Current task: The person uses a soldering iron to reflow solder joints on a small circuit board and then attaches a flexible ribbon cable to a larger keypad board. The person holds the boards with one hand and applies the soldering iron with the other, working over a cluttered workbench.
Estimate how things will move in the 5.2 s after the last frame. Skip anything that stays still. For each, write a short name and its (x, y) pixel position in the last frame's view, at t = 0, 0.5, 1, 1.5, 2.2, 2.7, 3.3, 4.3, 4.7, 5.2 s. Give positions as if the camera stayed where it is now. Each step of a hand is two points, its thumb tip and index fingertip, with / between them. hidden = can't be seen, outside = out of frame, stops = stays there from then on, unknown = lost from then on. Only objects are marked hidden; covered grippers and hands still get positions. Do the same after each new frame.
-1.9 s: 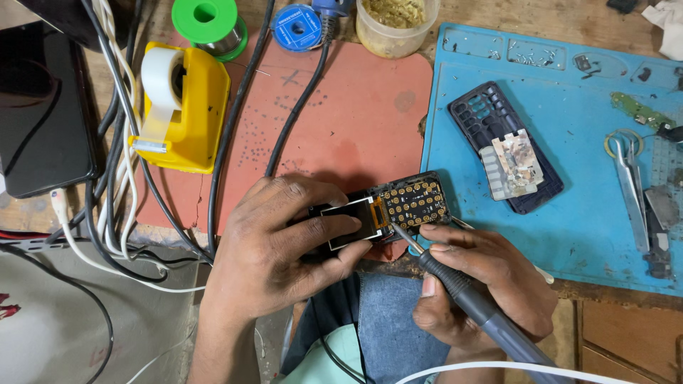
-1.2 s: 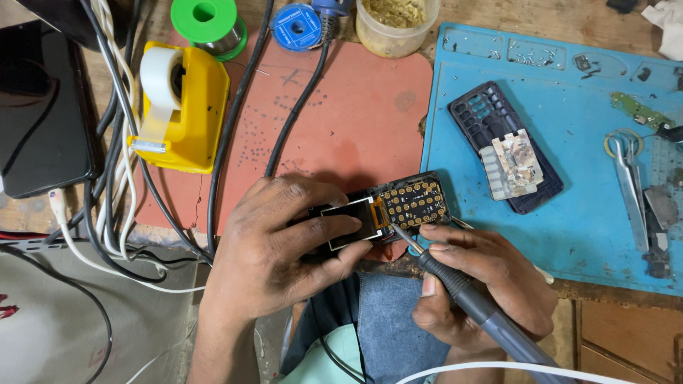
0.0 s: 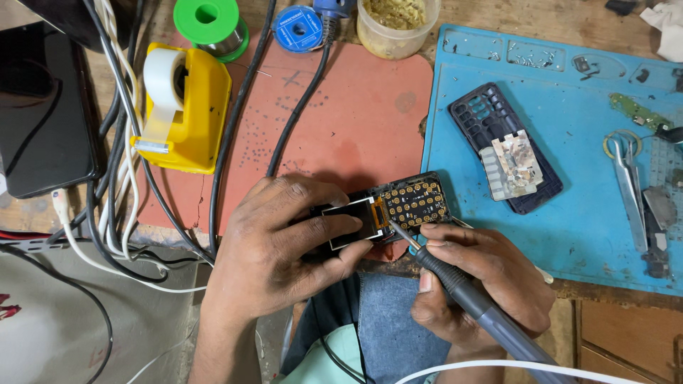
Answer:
grey soldering iron: (474, 302) (472, 300) (470, 299) (467, 296) (466, 289) (466, 295) (467, 294) (471, 297) (473, 300) (476, 304)
right hand: (425, 263)/(440, 239) (420, 263)/(438, 235) (422, 256)/(437, 231) (418, 250)/(435, 228) (422, 248)/(439, 223) (419, 248)/(435, 225) (419, 247)/(436, 224) (426, 250)/(438, 228) (421, 255)/(438, 231) (421, 264)/(440, 237)

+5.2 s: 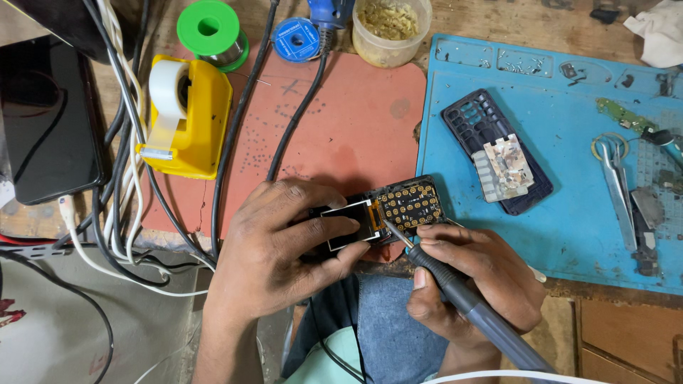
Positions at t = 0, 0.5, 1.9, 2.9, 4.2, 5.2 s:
right hand: (417, 266)/(435, 241) (423, 268)/(437, 246) (424, 280)/(443, 246) (425, 277)/(440, 247) (423, 262)/(438, 241) (427, 272)/(442, 247)

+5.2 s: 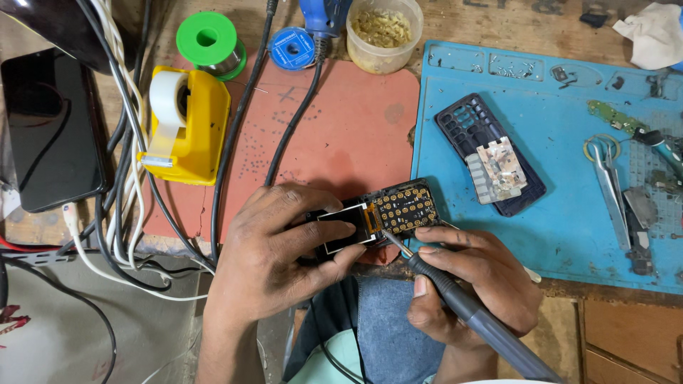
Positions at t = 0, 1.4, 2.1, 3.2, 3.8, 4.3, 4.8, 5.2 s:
grey soldering iron: (471, 311) (460, 302) (459, 299) (460, 297) (463, 299) (462, 297) (461, 297) (475, 298)
right hand: (420, 272)/(435, 247) (412, 259)/(426, 236) (410, 256)/(425, 232) (411, 254)/(426, 232) (410, 257)/(427, 231) (410, 256)/(427, 230) (411, 257)/(426, 232) (419, 260)/(440, 230)

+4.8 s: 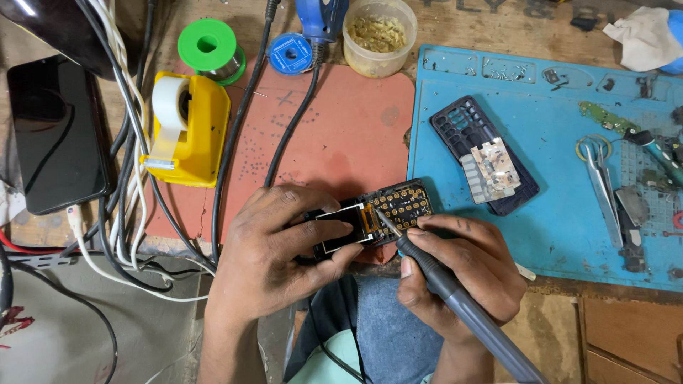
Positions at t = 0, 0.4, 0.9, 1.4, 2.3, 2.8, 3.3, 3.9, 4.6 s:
grey soldering iron: (452, 294) (465, 295) (463, 291) (469, 285) (462, 289) stops
left hand: (352, 251)/(341, 227) (352, 251)/(339, 226) (363, 263)/(337, 197) (363, 269)/(339, 201) (360, 269)/(336, 201) stops
right hand: (404, 256)/(418, 231) (410, 258)/(431, 230) (415, 256)/(441, 226) (411, 263)/(434, 233) (403, 260)/(425, 232) (405, 262)/(426, 235) (398, 263)/(423, 232) (399, 270)/(425, 237) (403, 264)/(425, 237)

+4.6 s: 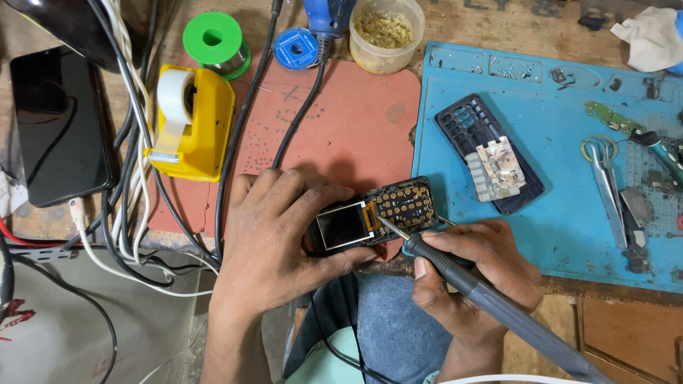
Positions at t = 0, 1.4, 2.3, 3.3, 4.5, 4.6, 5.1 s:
grey soldering iron: (474, 288) (481, 294) (480, 296) (482, 288) (454, 297) (453, 296) (490, 295)
phone keypad board with small screen: (372, 217) (374, 215) (374, 216) (366, 203) (367, 199) (366, 199) (365, 211)
left hand: (369, 261)/(344, 192) (368, 259)/(346, 191) (368, 260)/(345, 192) (378, 244)/(324, 200) (375, 238)/(329, 194) (375, 238)/(328, 194) (359, 254)/(349, 186)
right hand: (413, 260)/(435, 233) (421, 270)/(441, 242) (420, 273)/(439, 245) (440, 243)/(469, 222) (407, 255)/(428, 238) (407, 255)/(427, 237) (442, 269)/(473, 231)

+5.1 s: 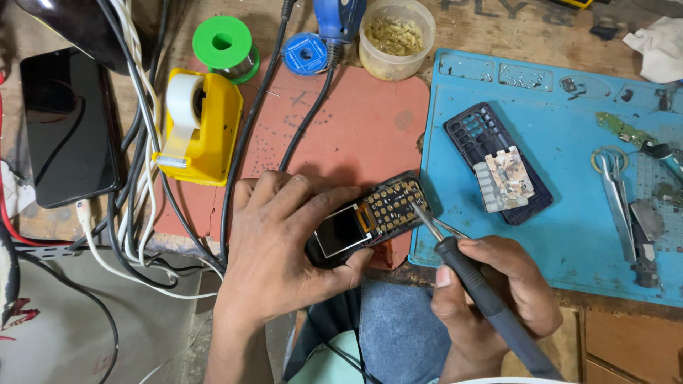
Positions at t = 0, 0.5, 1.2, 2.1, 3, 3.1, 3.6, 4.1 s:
grey soldering iron: (491, 306) (472, 311) (469, 311) (474, 316) (458, 306) (457, 304) (457, 308) (460, 311)
left hand: (359, 260)/(351, 192) (349, 263)/(343, 161) (349, 262)/(339, 154) (350, 263)/(343, 164) (348, 266)/(347, 173) stops
right hand: (443, 279)/(475, 241) (413, 295)/(439, 255) (408, 290)/(432, 256) (418, 293)/(440, 260) (403, 273)/(428, 247) (403, 271)/(430, 247) (402, 275)/(427, 249) (401, 280)/(429, 253)

